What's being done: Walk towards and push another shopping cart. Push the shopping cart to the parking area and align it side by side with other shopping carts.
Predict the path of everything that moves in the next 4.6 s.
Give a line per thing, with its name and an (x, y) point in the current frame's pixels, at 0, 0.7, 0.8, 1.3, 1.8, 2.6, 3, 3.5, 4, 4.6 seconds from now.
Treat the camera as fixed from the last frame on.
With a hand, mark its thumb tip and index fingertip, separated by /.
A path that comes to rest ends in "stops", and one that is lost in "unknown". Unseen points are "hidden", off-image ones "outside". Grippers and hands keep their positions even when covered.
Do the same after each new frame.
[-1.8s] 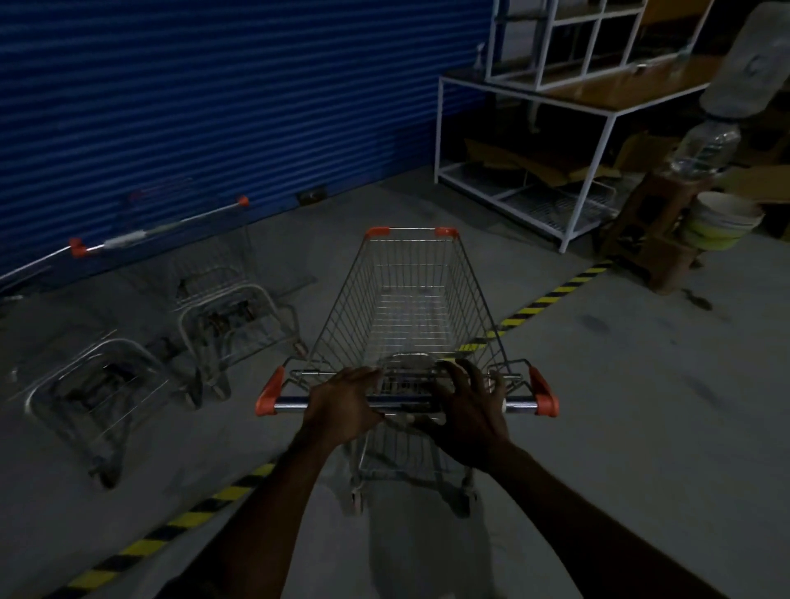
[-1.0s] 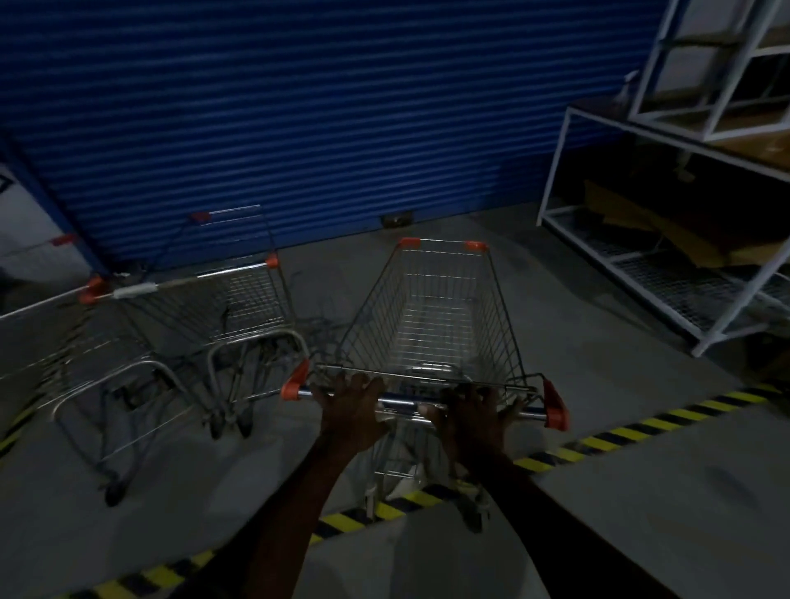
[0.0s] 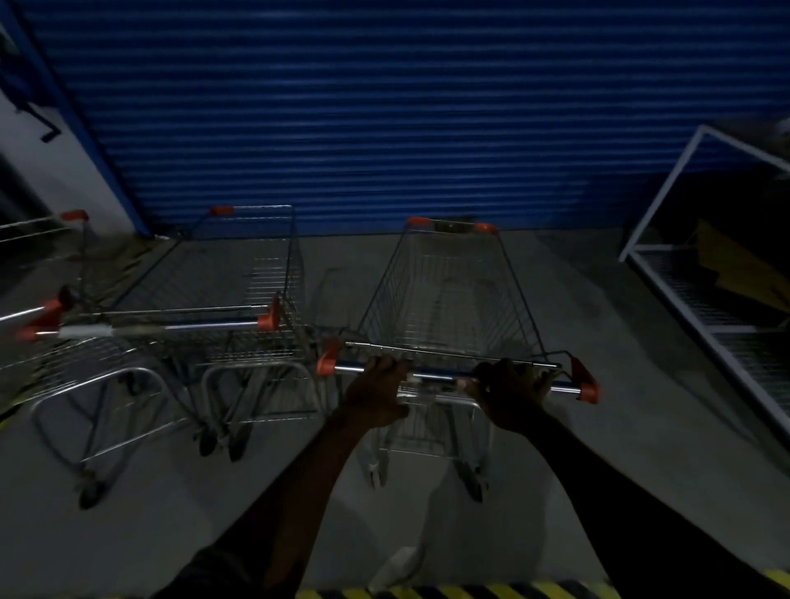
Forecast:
wire shopping cart with white handle label: (447, 324) (401, 307) (399, 306) (404, 294) (414, 291) (396, 335) stops
left hand: (406, 411)/(408, 360) (344, 384)/(348, 335) (336, 380)/(341, 335) (328, 343)/(335, 301) (333, 347)/(332, 297) (292, 507)/(287, 466) outside/(137, 568) outside unknown
right hand: (461, 376)/(474, 379) (390, 353)/(409, 351) (384, 349)/(404, 349) (381, 372)/(390, 323) (413, 380)/(416, 356) (361, 539)/(388, 489) outside/(268, 589) outside unknown

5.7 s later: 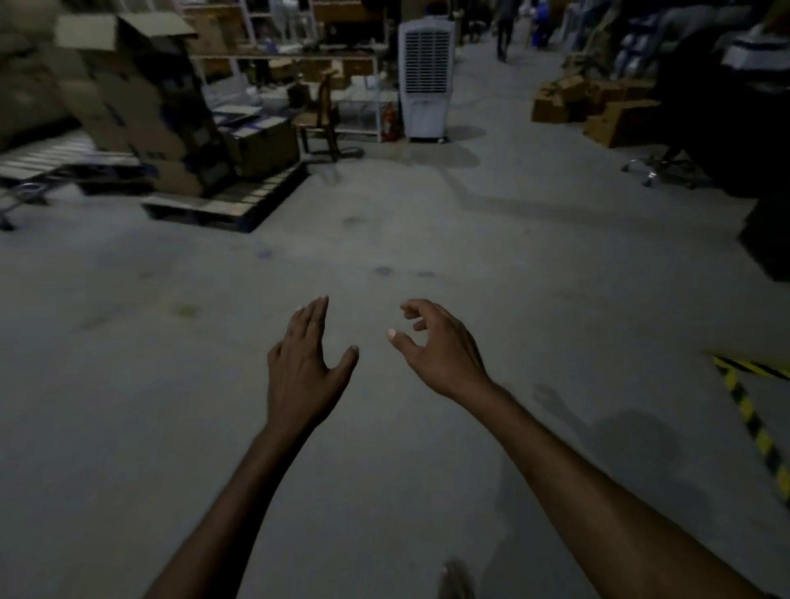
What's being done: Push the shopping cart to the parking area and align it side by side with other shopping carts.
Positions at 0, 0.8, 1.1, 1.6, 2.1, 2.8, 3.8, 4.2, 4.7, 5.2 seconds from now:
left hand: (348, 343)/(313, 294) (177, 278)/(136, 250) (109, 277)/(60, 252) outside outside outside outside outside outside outside
right hand: (385, 326)/(396, 302) (213, 256)/(213, 240) (144, 258)/(140, 240) (16, 235)/(13, 215) outside outside outside outside outside outside

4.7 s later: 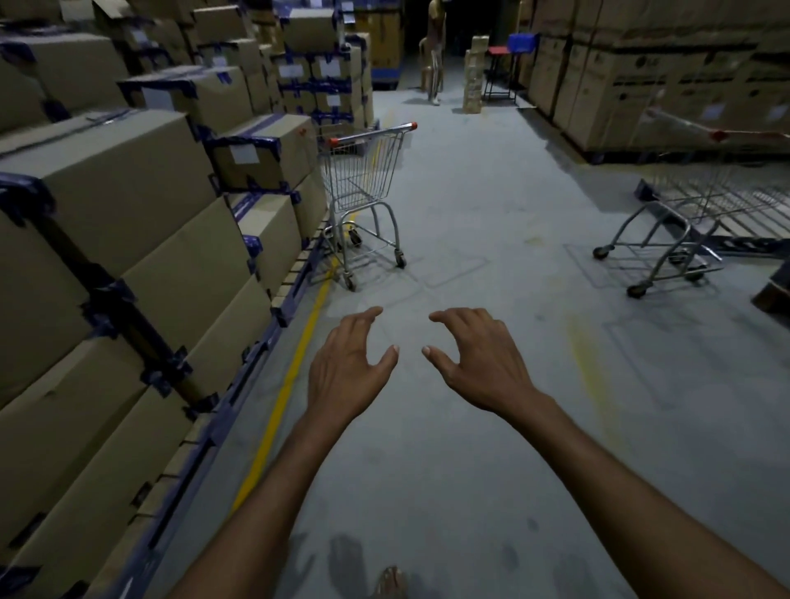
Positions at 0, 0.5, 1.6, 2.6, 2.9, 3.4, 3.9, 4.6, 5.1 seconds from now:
wire shopping cart with one orange front corner: (360, 188) (360, 188) (360, 188) (360, 188) (346, 180) (345, 182) (362, 192) (375, 214) (389, 225)
left hand: (395, 344)/(378, 307) (386, 246)/(377, 221) (406, 153)/(400, 137) (375, 130)/(366, 114) (378, 136)/(368, 124) (380, 147)/(367, 129) (400, 150)/(390, 139) (434, 166)/(423, 171) (477, 171)/(466, 177)
right hand: (428, 347)/(435, 317) (419, 248)/(424, 227) (422, 152)/(422, 140) (384, 129)/(381, 117) (388, 136)/(381, 122) (393, 139)/(384, 128) (415, 147)/(408, 138) (448, 159)/(441, 162) (488, 164)/(482, 167)

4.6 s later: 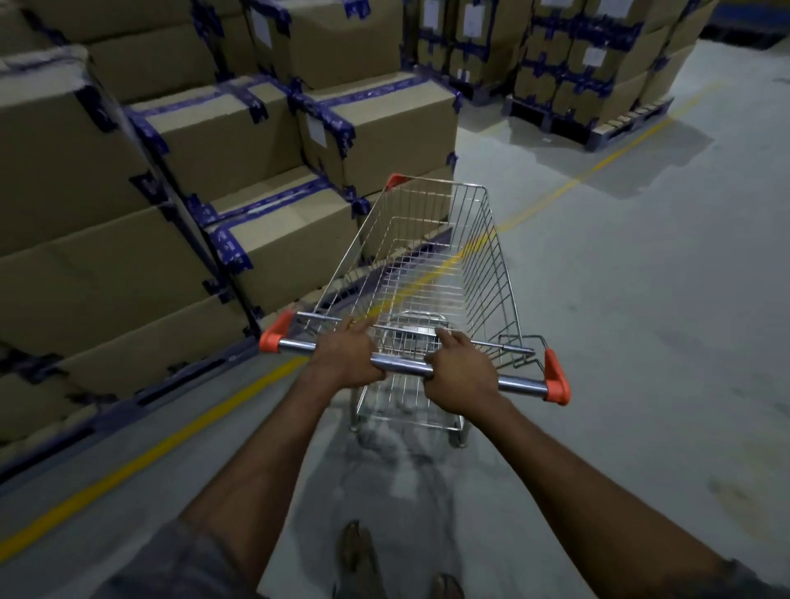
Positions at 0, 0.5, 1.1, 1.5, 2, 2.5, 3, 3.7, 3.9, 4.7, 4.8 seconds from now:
wire shopping cart with one orange front corner: (422, 296) (409, 341) (390, 419) (365, 469) (288, 579) outside outside outside outside hidden hidden
left hand: (385, 376)/(372, 361) (414, 504)/(390, 481) outside outside outside outside unknown
right hand: (429, 381)/(427, 367) (474, 505)/(476, 480) outside outside outside outside unknown

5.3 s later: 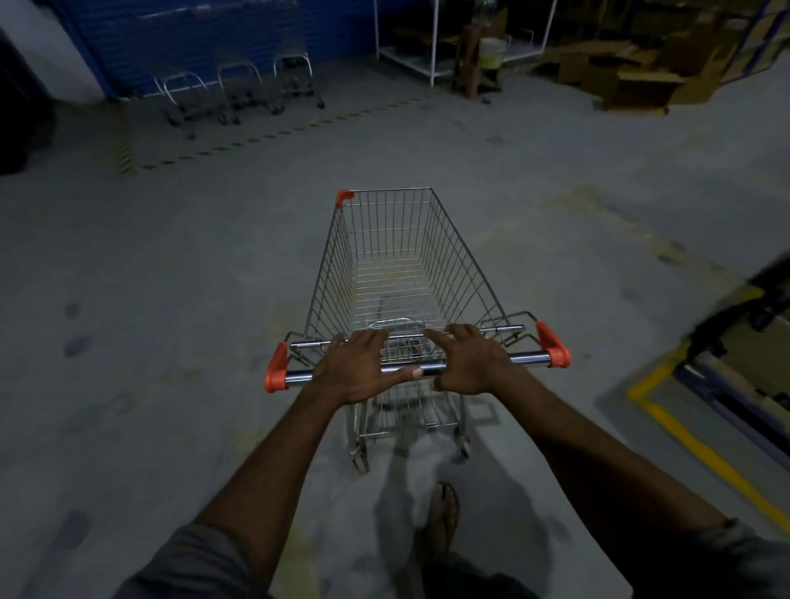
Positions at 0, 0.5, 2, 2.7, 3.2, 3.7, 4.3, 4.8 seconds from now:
wire shopping cart with one orange front corner: (397, 303) (369, 226) (304, 113) (290, 78) (274, 64) (271, 50) (276, 36) (274, 26)
left hand: (416, 367)/(385, 327) (394, 280)/(370, 252) (311, 142)/(306, 137) (292, 106)/(287, 102) (274, 84)/(273, 82) (265, 68)/(266, 61) (268, 55)/(269, 45) (268, 41)/(270, 36)
right hand: (429, 380)/(427, 322) (408, 286)/(397, 247) (331, 135)/(336, 135) (307, 96)/(315, 101) (293, 85)/(295, 87) (279, 69)/(283, 69) (282, 55)/(283, 49) (280, 41)/(283, 36)

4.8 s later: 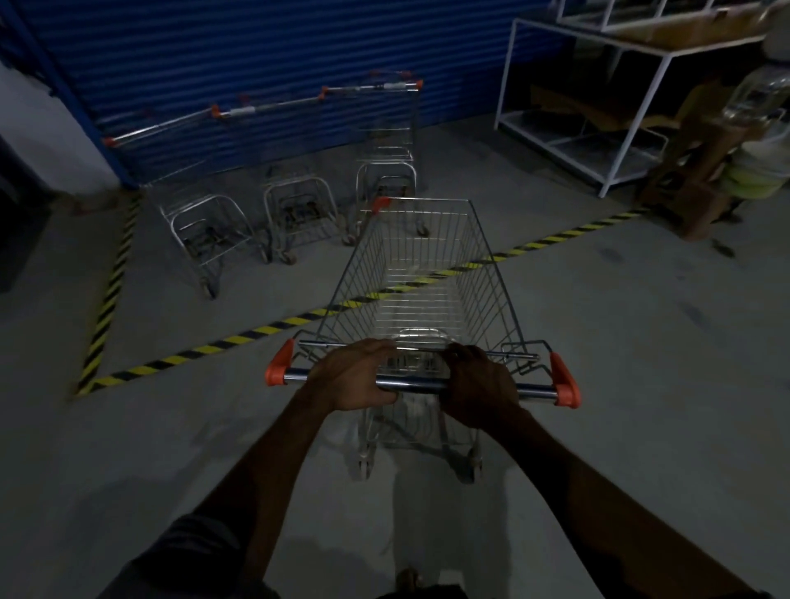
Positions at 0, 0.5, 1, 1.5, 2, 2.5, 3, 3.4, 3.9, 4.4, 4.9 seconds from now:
wire shopping cart with one orange front corner: (420, 316) (424, 221) (430, 170) (432, 132) (452, 111) (462, 89) (462, 79) (467, 74) stops
left hand: (397, 391)/(397, 342) (405, 273)/(407, 246) (412, 210)/(414, 191) (416, 166)/(418, 153) (434, 139)/(439, 123) (460, 113)/(459, 104) (472, 94)/(467, 90) (476, 91)/(470, 88) (479, 91)/(471, 84) (477, 89)/(472, 79) (470, 97)/(466, 80)
right hand: (441, 390)/(445, 349) (439, 270)/(444, 252) (441, 208)/(445, 194) (439, 162)/(445, 155) (455, 135)/(460, 132) (479, 112)/(480, 106) (490, 98)/(488, 98) (493, 91)/(492, 92) (497, 89)/(495, 90) (497, 85)/(496, 85) (499, 87)/(497, 80)

